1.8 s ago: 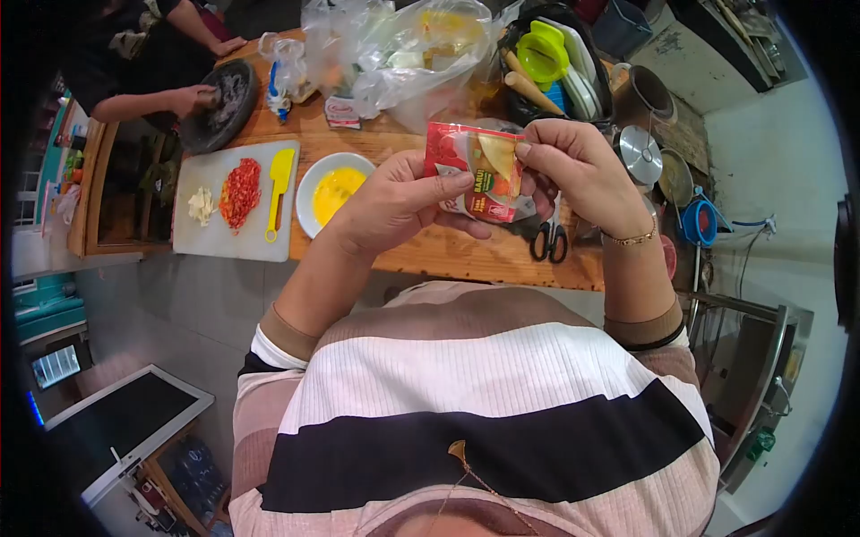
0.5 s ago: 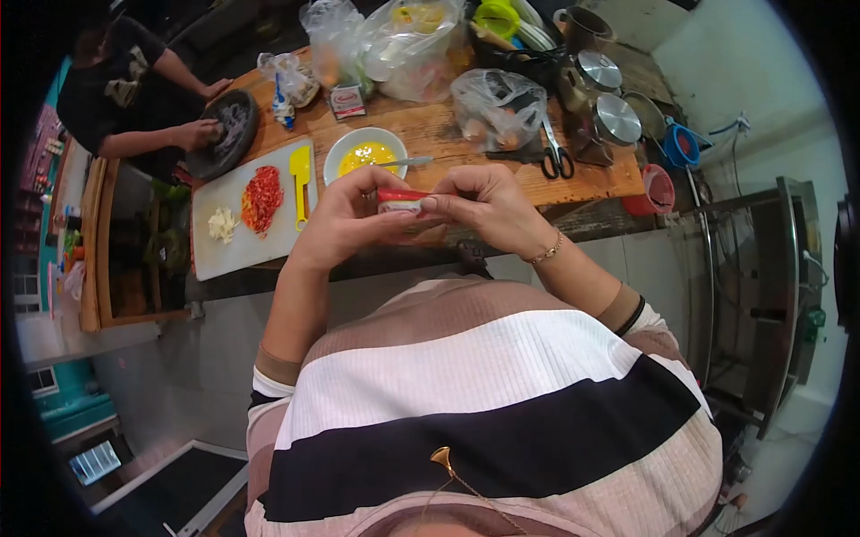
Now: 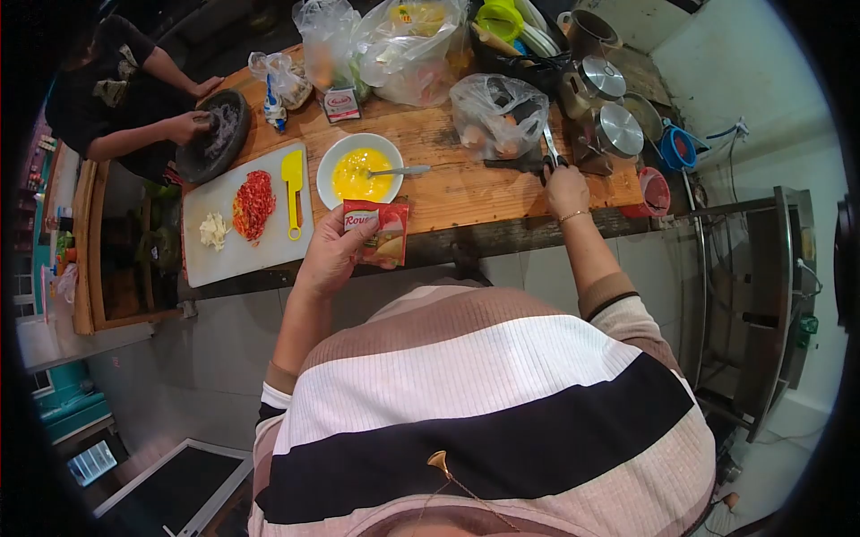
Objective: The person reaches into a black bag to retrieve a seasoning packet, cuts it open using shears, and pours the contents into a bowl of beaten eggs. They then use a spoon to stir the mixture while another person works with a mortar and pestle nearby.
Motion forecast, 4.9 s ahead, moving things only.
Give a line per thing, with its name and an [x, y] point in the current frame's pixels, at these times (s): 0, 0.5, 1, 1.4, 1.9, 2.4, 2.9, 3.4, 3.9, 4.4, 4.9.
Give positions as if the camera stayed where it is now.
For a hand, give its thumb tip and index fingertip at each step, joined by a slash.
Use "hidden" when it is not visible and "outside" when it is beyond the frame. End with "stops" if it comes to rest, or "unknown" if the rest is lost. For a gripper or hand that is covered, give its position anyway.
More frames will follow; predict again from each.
red Royco seasoning packet: [376, 232] [406, 216] [438, 200] [449, 180] [514, 147] [496, 176] [500, 120] [512, 163] [490, 111] [500, 133] [497, 145]
black-handled kitchen shears: [551, 150] [556, 171] [556, 221] [547, 221] [554, 68] [541, 77] [576, 75] [522, 71] [586, 152] [569, 159] [561, 160]
clear plastic bag of eggshells: [499, 117] [499, 117] [499, 117] [499, 117] [499, 102] [505, 121] [517, 105] [505, 120] [516, 113] stops
left hand: [374, 222]/[381, 204] [420, 215]/[418, 200] [449, 195]/[447, 185] [460, 179]/[462, 167] [522, 159]/[530, 138] [501, 187]/[499, 173] [511, 129]/[507, 115] [522, 175]/[521, 170] [496, 110]/[496, 102] [505, 126]/[506, 119] [501, 138]/[499, 131]
right hand: [545, 168]/[557, 175] [557, 195]/[568, 200] [569, 267]/[572, 253] [557, 263]/[564, 249] [537, 83]/[527, 95] [533, 97]/[536, 101] [566, 121]/[563, 115] [514, 86]/[517, 90] [588, 179]/[598, 168] [578, 187]/[596, 183] [568, 189]/[587, 182]

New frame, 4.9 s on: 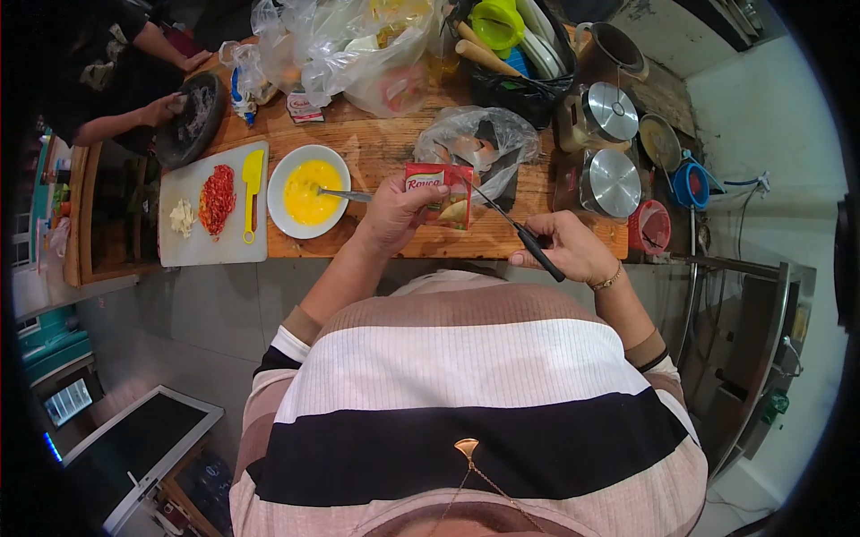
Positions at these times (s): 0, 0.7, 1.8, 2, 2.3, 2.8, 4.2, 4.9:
red Royco seasoning packet: [439, 195] [438, 190] [449, 191] [450, 192] [455, 191] [455, 188] [467, 192] [453, 187]
black-handled kitchen shears: [515, 224] [510, 224] [509, 222] [510, 220] [513, 219] [509, 211] [514, 208] [524, 195]
left hand: [444, 188]/[448, 175] [440, 185]/[446, 171] [458, 184]/[461, 177] [466, 181]/[467, 177] [472, 184]/[468, 177] [470, 182]/[466, 176] [480, 176]/[483, 177] [461, 172]/[468, 177]
right hand: [510, 264]/[542, 254] [504, 262]/[531, 257] [503, 255]/[535, 258] [503, 253]/[541, 256] [506, 254]/[537, 256] [502, 241]/[529, 245] [509, 244]/[544, 238] [523, 217]/[540, 234]

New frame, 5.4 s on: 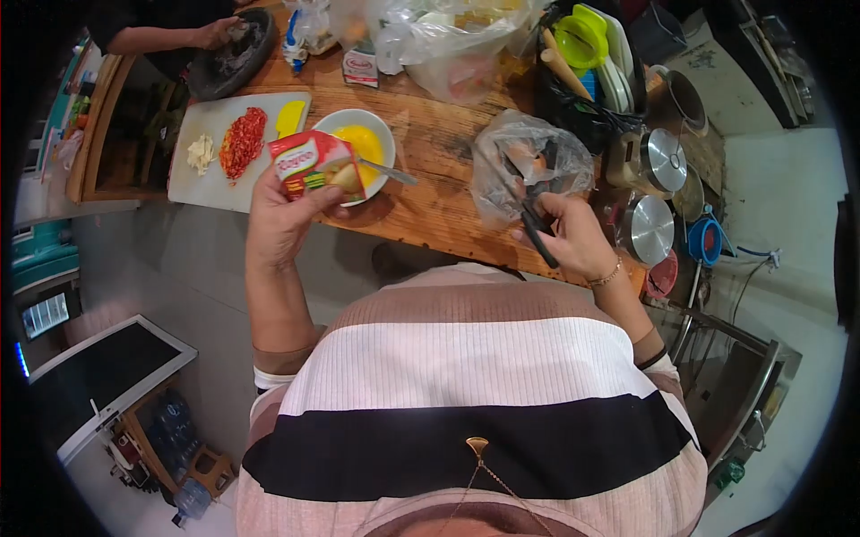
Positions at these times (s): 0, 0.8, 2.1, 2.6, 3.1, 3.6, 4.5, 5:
red Royco seasoning packet: [317, 166] [274, 178] [312, 155] [320, 158] [323, 155] stops
black-handled kitchen shears: [525, 211] [464, 195] stops
left hand: [338, 191]/[330, 150] [279, 198]/[280, 176] [302, 164]/[301, 156] [307, 166]/[305, 160] [311, 164]/[309, 154] [311, 166]/[310, 156] [314, 164]/[318, 144] [312, 165]/[316, 154]
right hand: [522, 234]/[550, 226] [477, 225]/[499, 212] [481, 231]/[506, 213] [479, 233]/[507, 212] [478, 230]/[509, 213] stops

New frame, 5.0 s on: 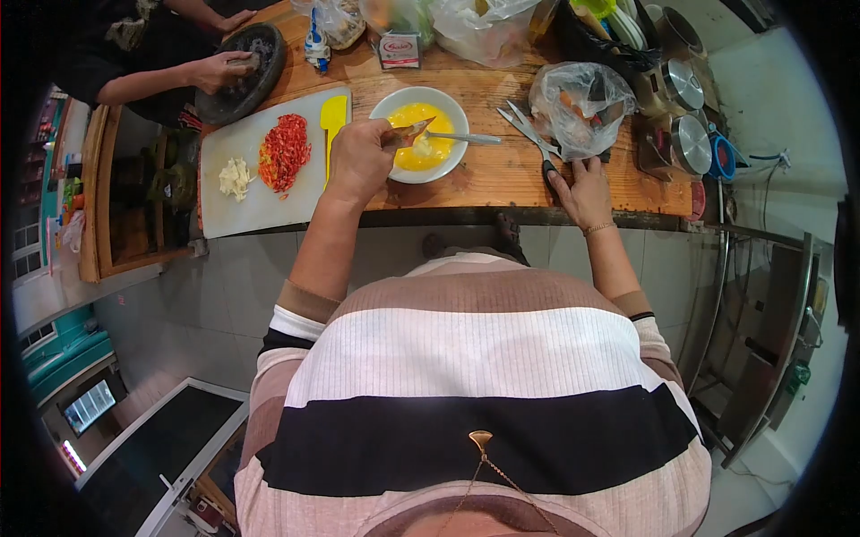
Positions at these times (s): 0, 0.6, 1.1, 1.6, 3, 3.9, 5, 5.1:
red Royco seasoning packet: [407, 133] [408, 132] [401, 126] [398, 127] [400, 126] [395, 128] [374, 108] [369, 109]
left hand: [391, 144]/[392, 133] [394, 143]/[395, 133] [386, 134]/[386, 129] [390, 136]/[392, 123] [393, 140]/[395, 123] [392, 134]/[393, 127] [389, 123]/[385, 111] [389, 125]/[385, 110]
right hand: [554, 174]/[575, 159] [554, 173]/[574, 159] [547, 168]/[557, 148] [420, 124]/[420, 118] [433, 119]/[428, 114] [415, 136]/[412, 131] [399, 111]/[405, 108] [392, 109]/[402, 106]

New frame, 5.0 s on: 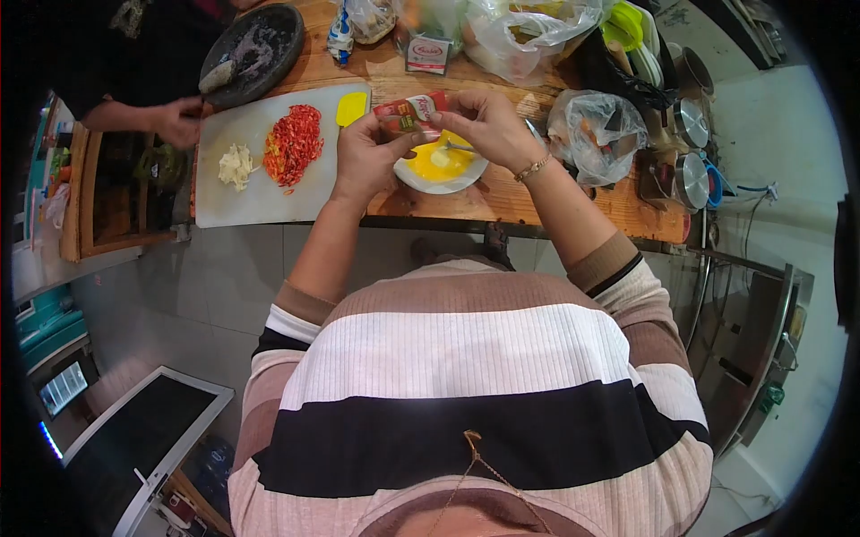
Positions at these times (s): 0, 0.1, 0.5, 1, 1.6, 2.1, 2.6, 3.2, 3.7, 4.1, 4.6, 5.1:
red Royco seasoning packet: [411, 114] [407, 114] [393, 115] [443, 54] [430, 54] stops
metal spoon: [460, 148] [460, 148] [460, 148] [460, 148] [460, 148] [460, 148] [479, 153] [488, 165] [480, 171] [481, 162] [487, 166] [487, 170]
left hand: [425, 132]/[419, 118] [424, 134]/[419, 116] [402, 137]/[402, 111] [383, 132]/[394, 124] [351, 178]/[357, 171] [369, 186]/[373, 178] [405, 192]/[391, 183] [414, 240]/[412, 233] [412, 278]/[412, 274] [397, 300]/[398, 300] outside outside
right hand: [435, 121]/[437, 117] [429, 118]/[435, 114] [411, 122]/[424, 106] [462, 67]/[472, 60] [444, 70]/[449, 66] [442, 76]/[459, 66] [494, 158]/[501, 143] [499, 150]/[504, 147] [493, 154]/[498, 155] stops

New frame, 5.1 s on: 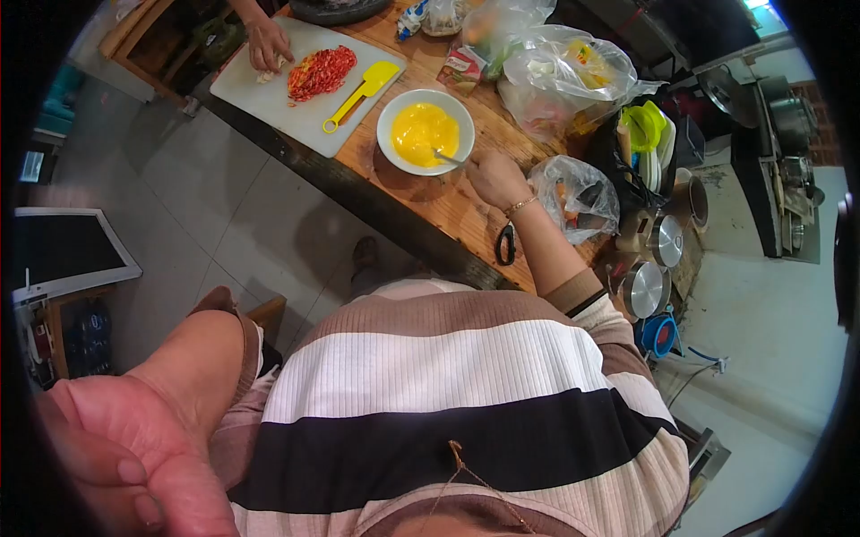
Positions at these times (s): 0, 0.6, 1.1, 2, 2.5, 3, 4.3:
metal spoon: [449, 158] [444, 155] [445, 153] [446, 165] [432, 157] [429, 159] [450, 144]
right hand: [468, 160]/[472, 164] [466, 158]/[472, 165] [465, 159]/[470, 165] [461, 164]/[468, 174] [453, 164]/[457, 173] [444, 167]/[447, 180] [460, 158]/[466, 175]

